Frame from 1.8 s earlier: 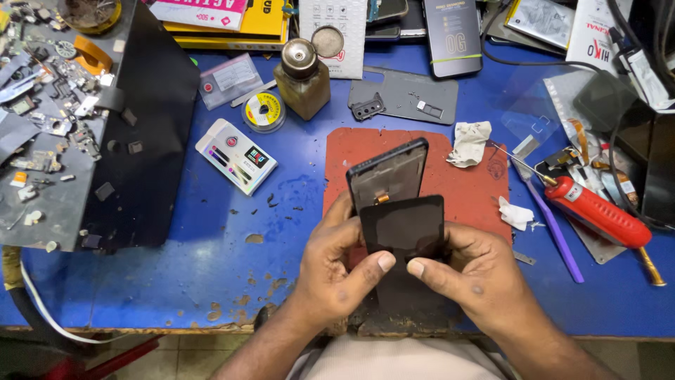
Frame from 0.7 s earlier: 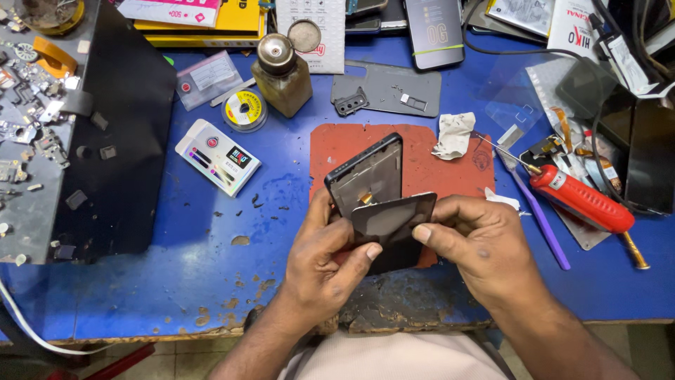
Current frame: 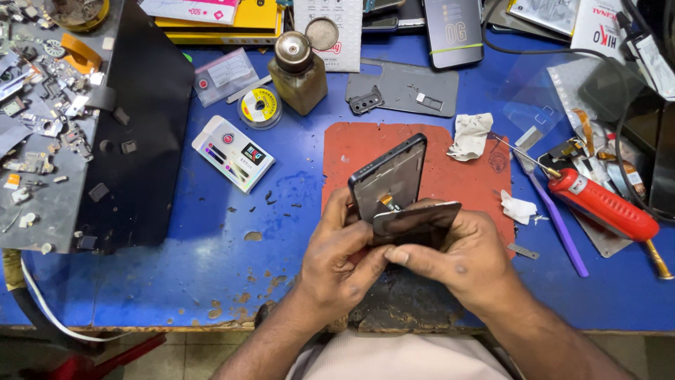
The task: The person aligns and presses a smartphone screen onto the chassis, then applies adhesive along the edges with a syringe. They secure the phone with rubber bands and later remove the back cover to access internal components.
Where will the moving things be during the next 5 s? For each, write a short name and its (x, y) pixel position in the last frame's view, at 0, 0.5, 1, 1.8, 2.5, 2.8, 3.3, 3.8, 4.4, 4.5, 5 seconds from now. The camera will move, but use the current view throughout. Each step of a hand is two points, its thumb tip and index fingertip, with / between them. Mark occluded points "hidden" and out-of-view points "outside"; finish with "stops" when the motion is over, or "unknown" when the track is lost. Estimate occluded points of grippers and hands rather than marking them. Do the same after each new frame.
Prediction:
black smartphone screen: (415, 225) (421, 227) (422, 227) (426, 233) (423, 229) (424, 226) (418, 233) (413, 234) (419, 223) stops
smartphone chassis: (388, 185) (400, 190) (401, 191) (406, 194) (404, 197) (403, 198) (408, 197) (405, 198) (409, 191) (408, 190) (408, 197)
left hand: (389, 252)/(392, 234) (393, 251)/(385, 246) (392, 251)/(388, 242) (398, 254)/(392, 242) (398, 254)/(395, 238) (398, 253)/(391, 241) (399, 252)/(392, 239) (400, 252)/(391, 241) (397, 247)/(384, 237) (399, 247)/(385, 239) (403, 252)/(401, 236)
right hand: (405, 257)/(399, 230) (397, 251)/(396, 228) (396, 248)/(396, 226) (421, 261)/(429, 210) (424, 251)/(416, 209) (425, 239)/(418, 213) (436, 230)/(434, 208) (432, 238)/(429, 210) (465, 219)/(471, 173) (444, 240)/(458, 175) (417, 242)/(450, 164)

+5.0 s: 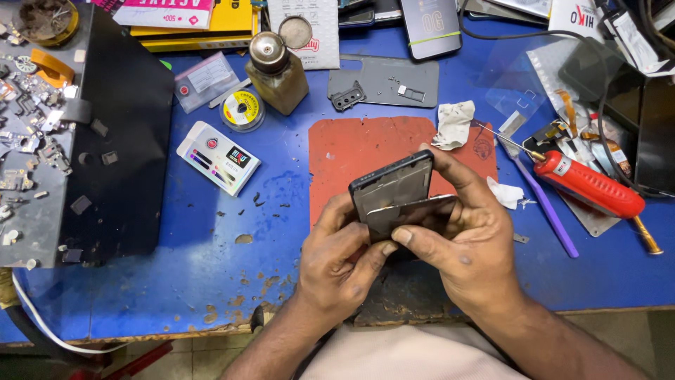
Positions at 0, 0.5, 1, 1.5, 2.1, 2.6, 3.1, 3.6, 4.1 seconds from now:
smartphone chassis: (392, 190) (390, 186) (386, 182) (389, 181) (384, 175) (389, 175) (393, 185) stops
left hand: (391, 245)/(388, 229) (386, 241)/(387, 219) (385, 240)/(384, 224) (384, 237)/(383, 220) (382, 228)/(382, 209) (386, 229)/(383, 208) (390, 232)/(387, 211) stops
right hand: (404, 233)/(433, 154) (397, 230)/(433, 136) (409, 230)/(441, 140) (418, 223)/(437, 153) (420, 223)/(449, 139) (437, 220)/(477, 120) (417, 220)/(407, 116) (418, 219)/(420, 119) (419, 209)/(436, 96)

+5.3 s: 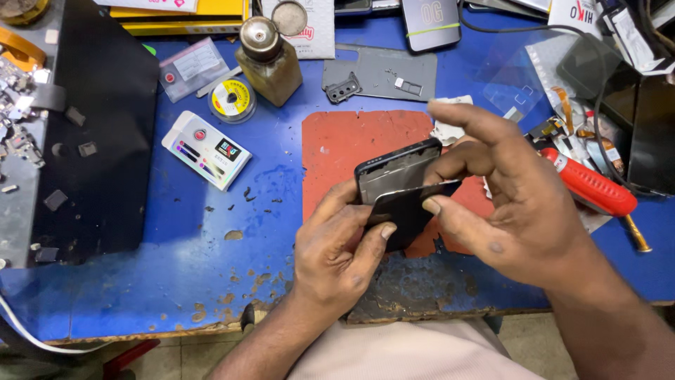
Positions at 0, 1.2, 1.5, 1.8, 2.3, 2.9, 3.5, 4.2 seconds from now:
right hand: (430, 210)/(441, 107) (428, 206)/(444, 115) (426, 213)/(437, 117) (439, 226)/(468, 121) (426, 211)/(446, 130) (429, 211)/(455, 122) (431, 214)/(465, 118) (435, 197)/(467, 105)

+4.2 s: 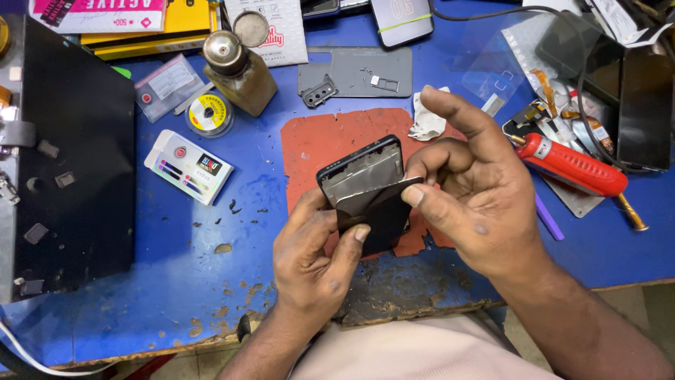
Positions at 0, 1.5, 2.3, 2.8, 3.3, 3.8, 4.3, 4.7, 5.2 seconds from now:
black smartphone screen: (377, 215) (372, 210) (365, 206) (348, 198) (343, 195) (355, 204) (363, 202) (375, 208) (402, 181)
smartphone chassis: (362, 176) (356, 169) (347, 157) (325, 166) (326, 179) (339, 177) (334, 168) (367, 182) (398, 169)
left hand: (361, 227)/(361, 211) (359, 220)/(359, 207) (354, 215)/(353, 211) (333, 192)/(328, 213) (325, 188)/(331, 209) (338, 198)/(340, 218) (342, 206)/(350, 205) (333, 201)/(342, 171) (342, 261)/(344, 264)
right hand: (411, 196)/(435, 100) (416, 189)/(433, 104) (404, 202)/(410, 125) (425, 194)/(412, 157) (405, 225)/(395, 193) (399, 225)/(394, 172) (365, 263)/(389, 171) (407, 218)/(416, 147) (425, 203)/(446, 129)

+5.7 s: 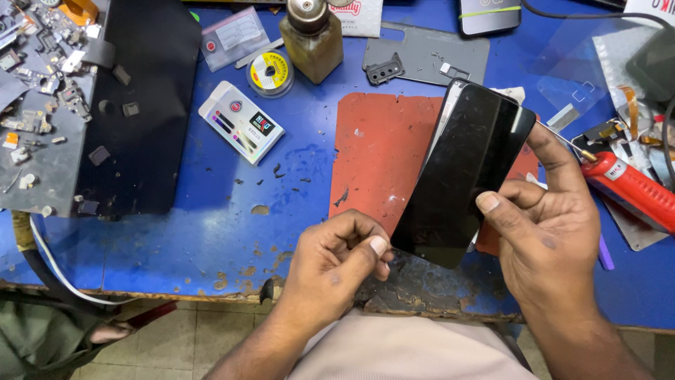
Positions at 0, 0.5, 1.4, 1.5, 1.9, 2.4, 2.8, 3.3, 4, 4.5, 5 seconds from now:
black smartphone screen: (464, 177) (445, 234) (458, 234) (465, 233) (475, 220) (428, 218) (448, 206) (396, 221) (422, 219) (429, 190) (407, 197)
smartphone chassis: (461, 164) (422, 190) (407, 212) (406, 213) (410, 215) (395, 208) (434, 190) (423, 205) (415, 196) (432, 220) (424, 215)
small flat metal blade: (547, 239) (547, 239) (547, 239) (547, 239) (547, 239) (547, 239) (547, 239) (541, 237) (565, 238) (495, 274) hidden
left hand: (378, 244)/(384, 247) (345, 200)/(370, 179) (352, 202)/(375, 184) (350, 205)/(373, 185) (356, 213)/(368, 180) (394, 254)/(368, 180) (398, 248)/(398, 163) (384, 259)/(374, 173) (393, 253)/(391, 173) (419, 244)/(416, 173) (467, 293)/(462, 280)
right hand: (487, 204)/(528, 133) (479, 229)/(461, 177) (456, 271)/(450, 182) (460, 272)/(454, 181) (472, 257)/(463, 188) (459, 258)/(440, 211) (450, 258)/(440, 235) (559, 244)/(566, 232) (580, 248)/(595, 242) (526, 277)/(534, 269) (454, 300)/(458, 287)

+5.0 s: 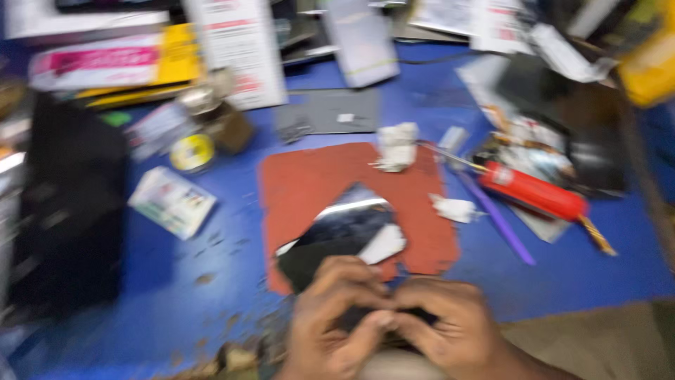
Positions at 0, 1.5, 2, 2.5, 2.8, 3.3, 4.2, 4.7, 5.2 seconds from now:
black smartphone screen: (335, 234) (335, 234) (335, 234) (335, 234) (335, 234) (354, 228) (382, 254) (395, 255) (402, 240)
smartphone chassis: (359, 248) (359, 248) (359, 248) (359, 248) (359, 248) (369, 248) (337, 242) (340, 246) (333, 243)
small flat metal blade: hidden hidden hidden (469, 219) (456, 240) (456, 240) hidden hidden hidden
left hand: (389, 318)/(383, 307) outside unknown
right hand: (396, 325)/(398, 312) (185, 244)/(179, 230) (377, 269)/(382, 258) (447, 245)/(460, 226) (366, 366)/(358, 355) (458, 280)/(454, 262) (451, 226)/(456, 210) (433, 226)/(431, 212) (410, 274)/(403, 209)

